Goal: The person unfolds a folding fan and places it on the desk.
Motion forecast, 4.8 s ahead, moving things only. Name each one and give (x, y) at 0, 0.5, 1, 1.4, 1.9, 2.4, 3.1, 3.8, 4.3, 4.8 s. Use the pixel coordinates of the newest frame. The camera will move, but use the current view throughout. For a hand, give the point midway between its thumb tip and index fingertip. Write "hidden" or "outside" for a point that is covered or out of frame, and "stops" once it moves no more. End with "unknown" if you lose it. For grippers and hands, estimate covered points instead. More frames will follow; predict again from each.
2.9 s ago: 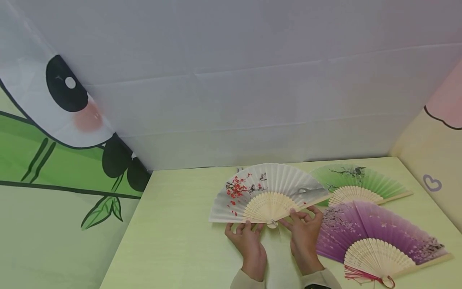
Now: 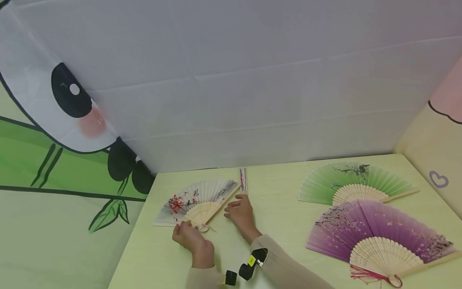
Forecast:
white folding fan with red blossoms: (244, 190) (244, 189) (244, 191) (248, 192) (249, 199) (248, 202) (252, 204) (253, 203) (256, 202) (259, 202)
left hand: (175, 223) (198, 212) (215, 209) (227, 206) (235, 204) (241, 205) (245, 208) stops
right hand: (224, 201) (237, 193) (239, 196) (246, 198) (246, 205) (245, 209) (249, 206) (253, 206) (259, 206) (267, 204)

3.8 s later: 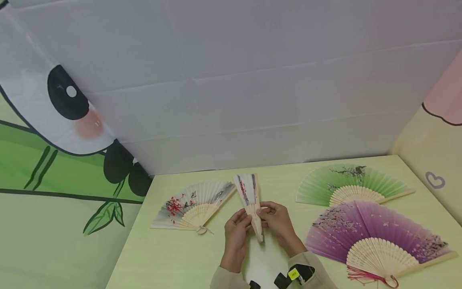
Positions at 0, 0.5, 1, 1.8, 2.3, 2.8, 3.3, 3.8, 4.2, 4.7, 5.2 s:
white folding fan with red blossoms: (250, 205) (253, 203) (257, 203) (260, 199) (260, 195) (261, 193) (260, 193) (258, 194) (259, 194) (261, 189) (263, 191)
left hand: (243, 210) (244, 210) (241, 212) (237, 213) (234, 213) (232, 215) (230, 218) (227, 221) (229, 217) (233, 209) (236, 209)
right hand: (251, 207) (256, 207) (264, 205) (274, 204) (277, 204) (278, 205) (279, 208) (277, 211) (277, 208) (279, 201) (278, 198)

